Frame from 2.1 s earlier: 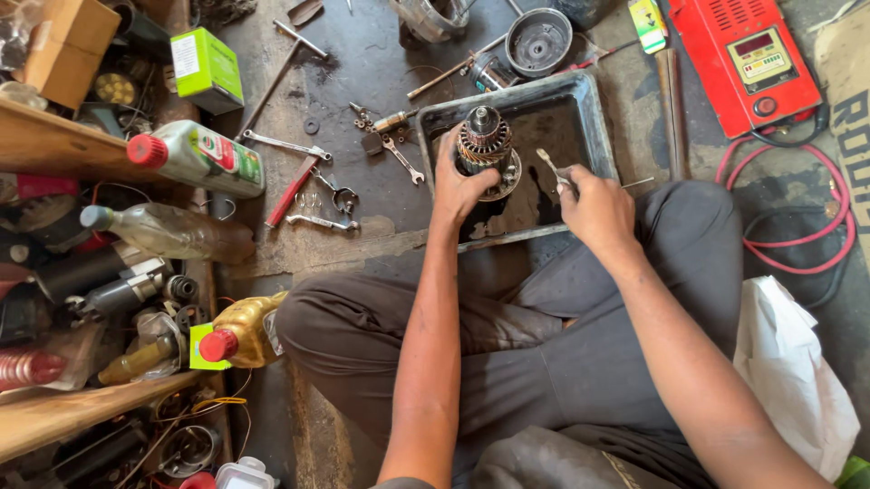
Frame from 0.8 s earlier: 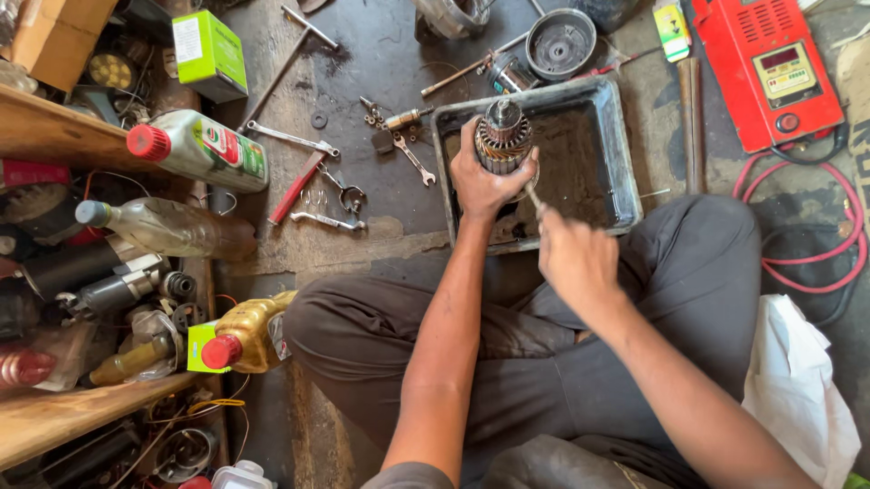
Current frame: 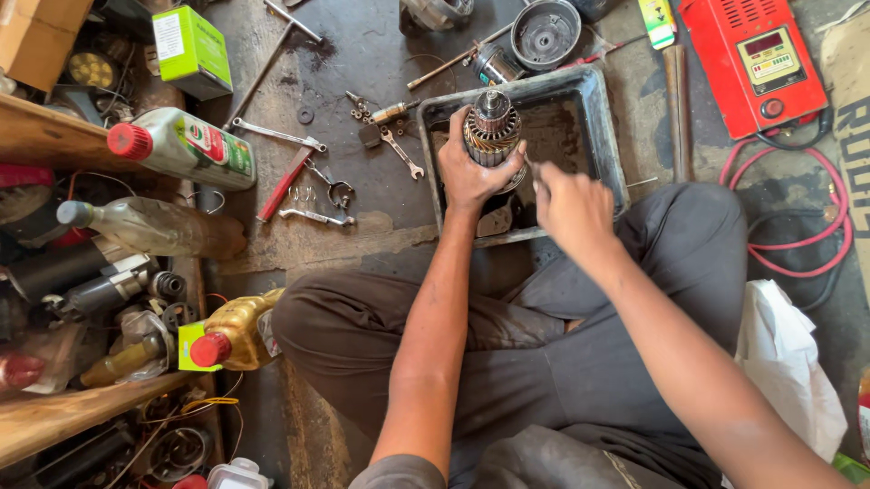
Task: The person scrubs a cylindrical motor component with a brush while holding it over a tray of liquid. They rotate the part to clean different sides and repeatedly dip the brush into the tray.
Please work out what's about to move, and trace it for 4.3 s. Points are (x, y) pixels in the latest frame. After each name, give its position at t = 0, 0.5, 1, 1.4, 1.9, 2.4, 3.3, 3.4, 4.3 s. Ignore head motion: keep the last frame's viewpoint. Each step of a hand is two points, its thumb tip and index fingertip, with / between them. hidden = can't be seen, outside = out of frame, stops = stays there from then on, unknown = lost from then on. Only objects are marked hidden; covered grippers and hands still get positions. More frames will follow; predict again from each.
small cleaning toothbrush: (536, 174) (531, 191) (537, 192) (529, 217) (525, 205) (530, 199) (526, 182) (523, 179) (563, 194)
right hand: (539, 198)/(539, 190) (534, 197)/(539, 188) (541, 213)/(543, 205) (528, 228)/(528, 218) (533, 221)/(532, 210) (533, 209)/(532, 194) (529, 202)/(530, 190) (530, 204)/(531, 192) (559, 210)/(562, 199)

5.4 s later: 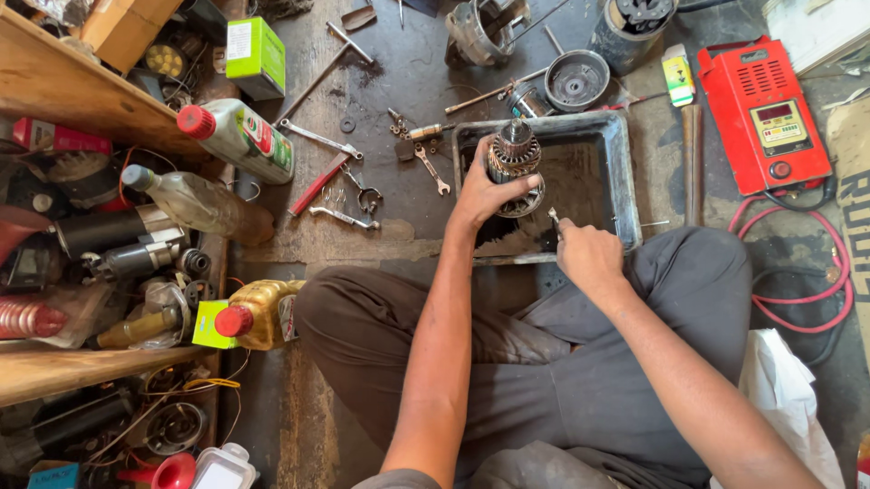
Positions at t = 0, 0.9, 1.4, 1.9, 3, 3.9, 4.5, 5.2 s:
motor armature with pinion gear: (515, 163) (517, 157) (517, 157) (517, 159) (519, 163) (509, 171) (534, 179) (539, 175)
small cleaning toothbrush: (557, 225) (544, 205) (540, 206) (536, 217) (549, 226) (548, 206) (566, 232) (563, 227)
left hand: (534, 182)/(509, 139) (547, 167)/(512, 136) (547, 168)/(510, 133) (544, 170)/(509, 135) (549, 172)/(505, 141) (538, 177)/(501, 147) (556, 199)/(521, 155) (565, 188)/(520, 152)
right hand: (565, 236)/(567, 226) (544, 224)/(548, 217) (544, 220)/(545, 212) (541, 225)/(545, 212) (557, 231)/(560, 223) (550, 224)/(554, 218) (562, 239)/(566, 233) (561, 243)/(565, 235)

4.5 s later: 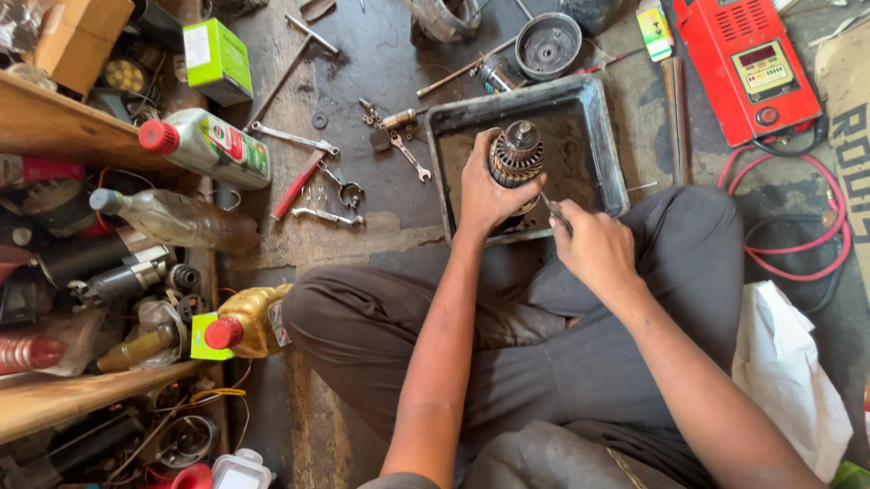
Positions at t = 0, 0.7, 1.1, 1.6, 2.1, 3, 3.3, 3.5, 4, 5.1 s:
motor armature with pinion gear: (517, 159) (522, 154) (522, 152) (501, 150) (489, 163) (505, 171) (500, 165) (504, 164) (507, 167) (528, 186)
small cleaning toothbrush: (555, 211) (551, 206) (543, 216) (541, 195) (571, 197) (568, 198) (570, 196) (570, 198) (584, 180) (578, 209)
left hand: (541, 178)/(502, 135) (549, 166)/(500, 133) (550, 164)/(501, 130) (532, 159)/(488, 131) (487, 137)/(455, 125) (501, 132)/(453, 141) (490, 135)/(453, 145) (496, 133)/(450, 149) (483, 151)/(480, 164) (505, 215)/(526, 170)
right hand: (551, 218)/(555, 212) (550, 222)/(554, 213) (546, 227)/(549, 221) (545, 217)/(547, 210) (571, 210)/(579, 201) (569, 212)/(574, 202) (571, 209)/(576, 200) (570, 209)/(576, 199) (583, 193)/(590, 181) (575, 213)/(579, 203)

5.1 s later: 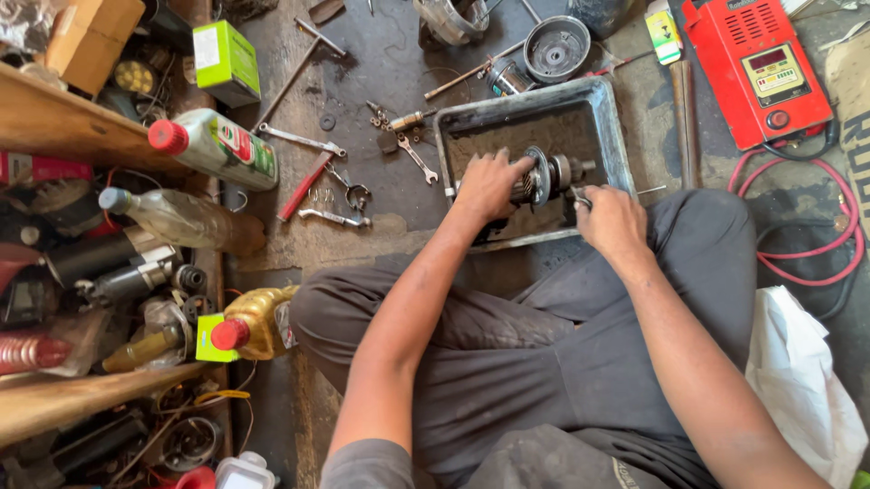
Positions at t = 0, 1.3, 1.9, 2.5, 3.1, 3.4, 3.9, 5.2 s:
motor armature with pinion gear: (530, 177) (516, 151) (520, 153) (522, 157) (521, 159) (521, 157) (530, 168) (531, 160)
small cleaning toothbrush: (580, 200) (523, 163) (562, 185) (562, 197) (524, 169) (547, 182) (561, 189) (572, 197)
left hand: (506, 205)/(528, 160) (520, 195)/(493, 136) (526, 197)/(500, 149) (525, 193)/(504, 142) (521, 194)/(505, 135) (530, 188)/(502, 151) (537, 193)/(515, 140) (553, 189)/(521, 132)
right hand: (577, 204)/(581, 193) (535, 183)/(529, 172) (570, 199)/(569, 186) (567, 211)/(566, 201) (538, 196)/(531, 181) (559, 200)/(556, 187) (570, 202)/(565, 184) (585, 206)/(580, 190)

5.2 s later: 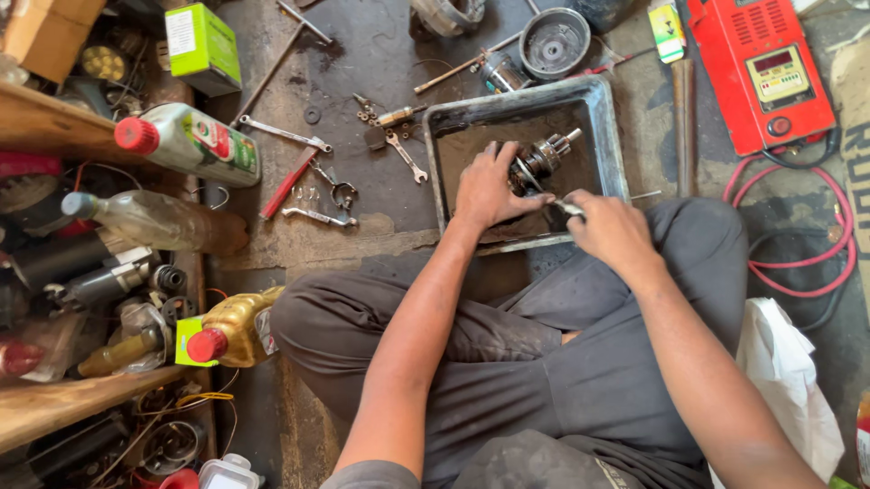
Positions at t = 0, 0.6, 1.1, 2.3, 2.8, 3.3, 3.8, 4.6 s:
motor armature with pinion gear: (525, 170) (521, 172) (526, 145) (494, 163) (482, 179) (484, 173) (499, 173) (499, 171)
small cleaning toothbrush: (567, 208) (591, 173) (596, 169) (537, 149) (577, 174) (579, 182) (537, 217) (539, 192)
left hand: (547, 200)/(515, 141) (525, 199)/(504, 172) (544, 166)/(515, 121) (514, 203)/(458, 136) (508, 213)/(474, 145) (510, 207)/(474, 145) (519, 210)/(486, 138) (519, 210)/(491, 142)
right hand: (580, 217)/(575, 200) (602, 186)/(605, 179) (603, 185)/(608, 178) (529, 175)/(535, 183) (583, 187)/(587, 175) (583, 208)/(584, 186) (546, 221)/(538, 197) (548, 212)/(540, 197)

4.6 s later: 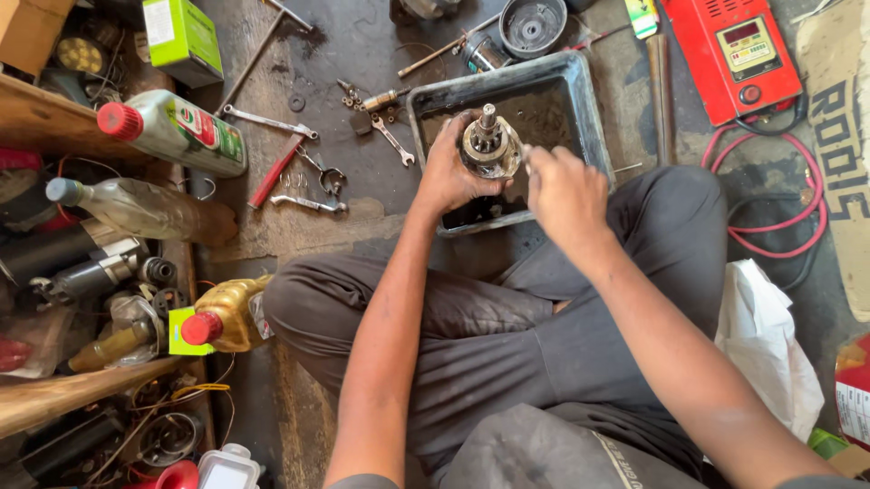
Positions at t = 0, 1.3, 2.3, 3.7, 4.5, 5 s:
small cleaning toothbrush: (527, 163) (532, 165) (516, 172) (580, 129) (511, 155) (507, 193)
left hand: (509, 184)/(480, 118) (497, 188)/(485, 123) (498, 166)/(480, 127) (502, 191)/(505, 134) (492, 174)/(487, 133) (490, 170)/(489, 132)
right hand: (537, 182)/(528, 168) (555, 186)/(556, 175) (526, 192)/(516, 171) (578, 154)/(581, 146) (519, 185)/(510, 172) (517, 209)/(509, 181)

